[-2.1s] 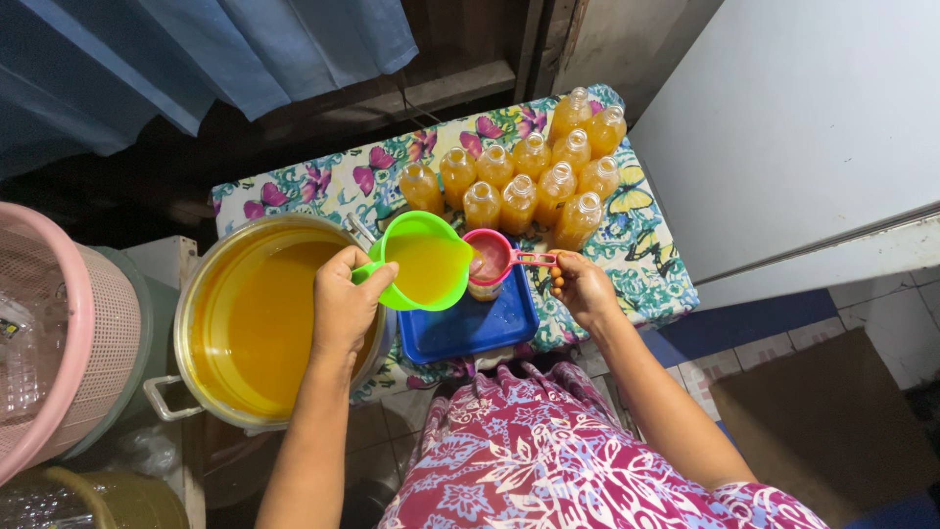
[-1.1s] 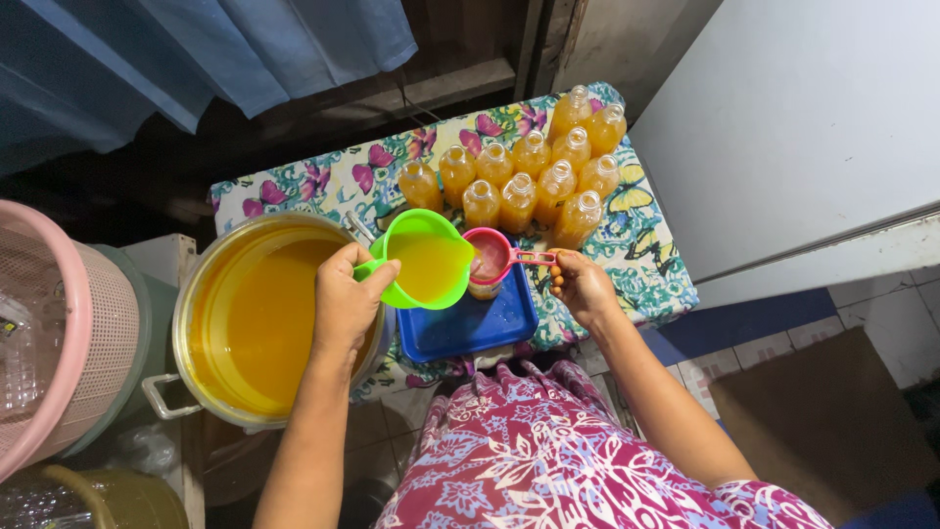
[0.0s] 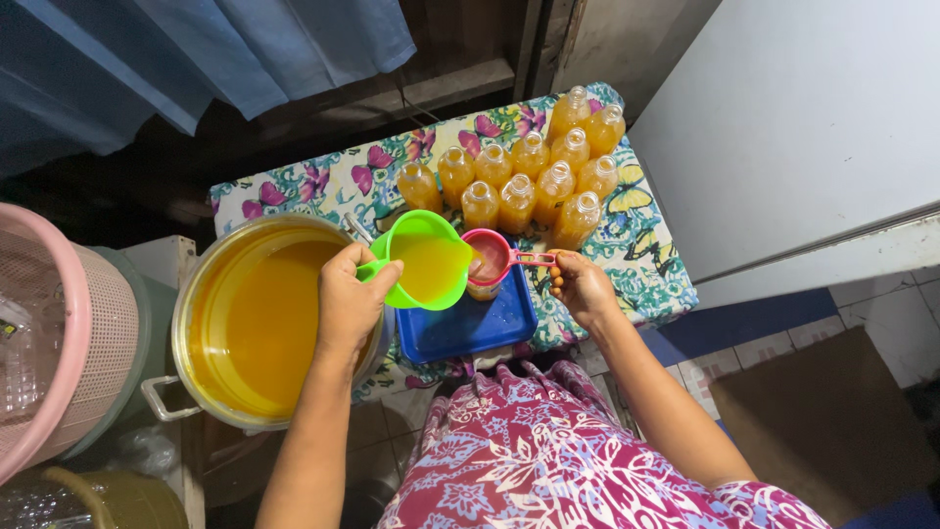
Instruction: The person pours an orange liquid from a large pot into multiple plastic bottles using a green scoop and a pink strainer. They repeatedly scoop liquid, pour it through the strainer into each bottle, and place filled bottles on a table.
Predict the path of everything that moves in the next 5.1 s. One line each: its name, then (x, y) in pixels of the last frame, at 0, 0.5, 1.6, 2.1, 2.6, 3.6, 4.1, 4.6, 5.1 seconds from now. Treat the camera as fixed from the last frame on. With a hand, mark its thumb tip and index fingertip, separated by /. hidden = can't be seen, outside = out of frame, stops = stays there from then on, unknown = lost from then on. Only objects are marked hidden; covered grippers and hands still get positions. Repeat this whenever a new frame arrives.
left hand: (399, 264)/(380, 278) (399, 262)/(378, 278) (399, 260)/(379, 275) (401, 259)/(379, 273) (402, 258)/(377, 269) (403, 258)/(376, 262) (405, 257)/(378, 260) (410, 254)/(383, 257) (414, 253)/(387, 256)

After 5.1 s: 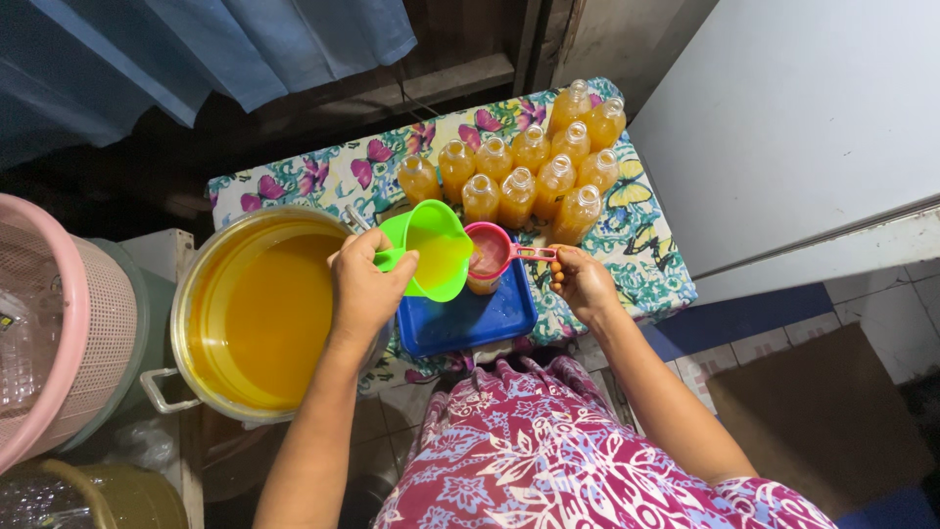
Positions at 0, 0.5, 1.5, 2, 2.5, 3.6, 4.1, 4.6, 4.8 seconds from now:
left hand: (413, 254)/(386, 257) (415, 255)/(389, 256) (421, 256)/(396, 256) (422, 260)/(398, 258) (423, 266)/(399, 264) (427, 269)/(404, 266) (433, 268)/(410, 264) stops

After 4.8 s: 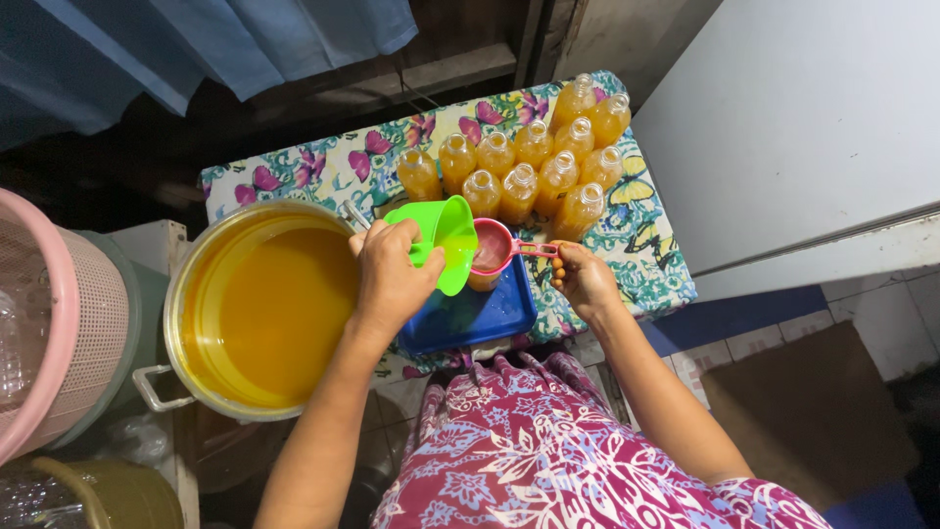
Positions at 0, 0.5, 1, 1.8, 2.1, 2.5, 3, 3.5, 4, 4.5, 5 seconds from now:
green plastic scoop: (442, 242) (441, 248) (341, 285) (236, 325) (287, 297) (315, 294) (338, 278) (363, 257) (371, 203) (474, 275) (448, 282)
small pink strainer with handle: (493, 245) (492, 251) (453, 276) (394, 367) (390, 336) (386, 296) stops
pink funnel: hidden hidden (464, 295) (376, 384) (387, 348) (383, 332) stops
clear plastic bottle of orange drink: (483, 282) (483, 282) (483, 282) (483, 282) (483, 282) (475, 283) (518, 87) (527, 134) (540, 114) hidden hidden
left hand: (440, 252)/(420, 246) (440, 257)/(419, 253) (340, 307)/(326, 322) (244, 341)/(228, 359) (282, 323)/(268, 338) (301, 319)/(291, 334) (321, 318)/(314, 335) (344, 312)/(336, 330) (367, 264)/(370, 282) (480, 300)/(465, 299) (186, 354)/(165, 358)
right hand: (564, 246)/(554, 247) (563, 250)/(553, 251) (524, 283)/(558, 230) (407, 393)/(370, 340) (416, 342)/(408, 302) (458, 292)/(452, 268) (510, 43)/(518, 11) (508, 102)/(516, 74) (521, 106)/(527, 57) (524, 247)/(511, 224) (466, 205)/(452, 186)

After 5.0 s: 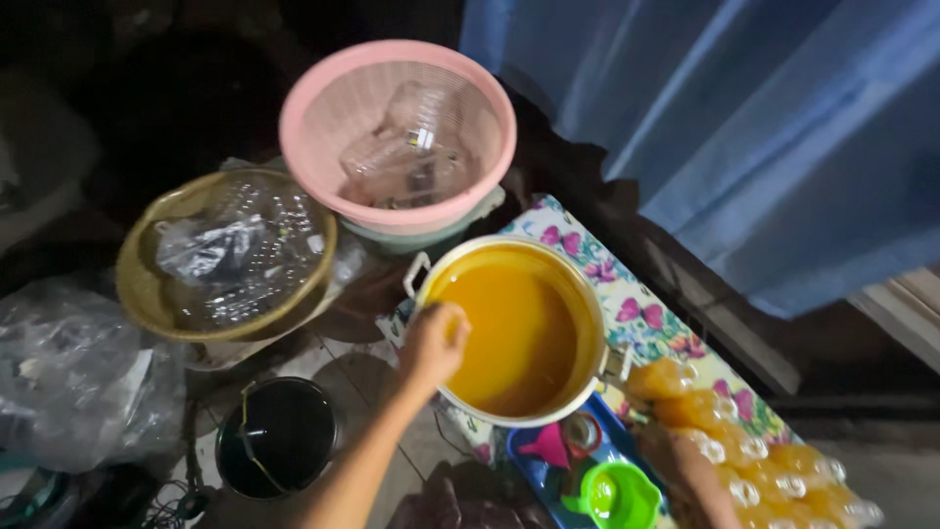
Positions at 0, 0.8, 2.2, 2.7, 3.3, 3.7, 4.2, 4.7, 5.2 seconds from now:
green plastic scoop: (618, 498) (618, 498) (618, 498) (600, 491) (666, 491) stops
small pink strainer with handle: (582, 432) (582, 432) (582, 432) (582, 432) (582, 432) (571, 436) (628, 458) (717, 491) (621, 442)
pink funnel: (546, 445) (546, 445) (546, 445) (546, 445) (546, 445) (564, 447) (585, 450) (675, 485) (579, 442)
clear plastic bottle with label: hidden (415, 209) (519, 285) (574, 402) (570, 408) (551, 402) (571, 391) (561, 447) (542, 452)
pink mesh basket: (398, 138) (406, 131) (397, 160) stops
left hand: (467, 323)/(460, 312) (395, 216)/(362, 203) (526, 317)/(492, 250) (574, 437)/(580, 361) (569, 442)/(573, 369) (552, 437)/(550, 362) (577, 428)/(556, 349) (554, 468)/(563, 412) (558, 466)/(577, 418)
right hand: (638, 441)/(645, 419) (471, 188)/(467, 177) (545, 356)/(547, 305) (587, 490)/(603, 483) (503, 453)/(532, 423) (513, 432)/(523, 403) (565, 468)/(569, 460) (641, 508)/(660, 503) (567, 466)/(576, 444)

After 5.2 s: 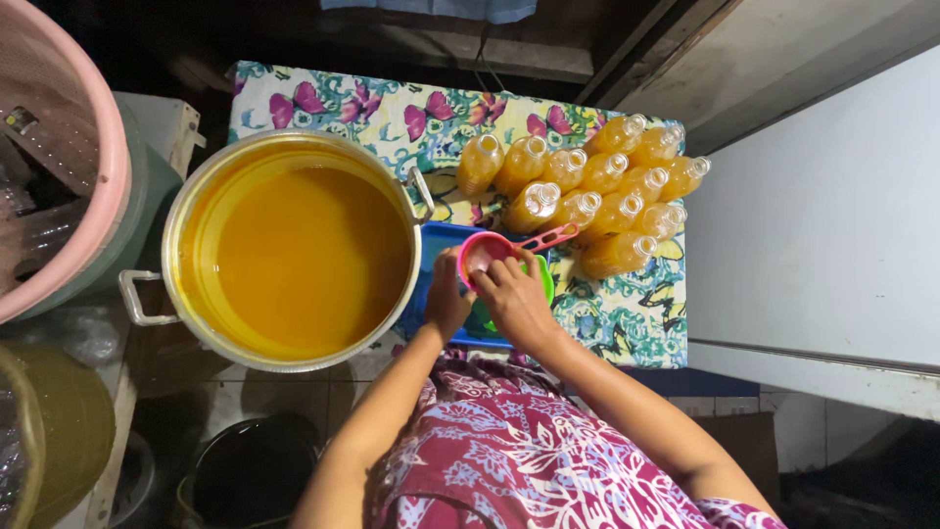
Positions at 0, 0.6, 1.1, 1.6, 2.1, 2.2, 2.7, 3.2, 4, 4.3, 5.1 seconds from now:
green plastic scoop: (539, 279) (539, 279) (521, 289) (533, 297) (551, 295) (539, 294) (542, 245) (510, 266) (509, 228) (457, 246) (270, 235)
small pink strainer with handle: (486, 259) (487, 248) (476, 252) (469, 259) (480, 262) (481, 263) (474, 261) (470, 246) (467, 263) stops
left hand: (481, 287)/(463, 242) (462, 274)/(444, 237) (448, 257)/(447, 238) (442, 261)/(445, 243) (453, 261)/(457, 240) (454, 262)/(459, 240) (452, 259)/(457, 238) (458, 252)/(450, 231) (493, 322)/(480, 302) (448, 299)/(418, 288) (269, 291)/(234, 284)
right hand: (480, 291)/(472, 270) (478, 291)/(471, 267) (519, 298)/(532, 300) (562, 282)/(565, 284) (573, 251)/(573, 229) (558, 245)/(556, 225) (484, 237)/(484, 224) (515, 220)/(509, 199) (528, 256)/(541, 247) (463, 267)/(472, 263) (481, 291)/(495, 234)

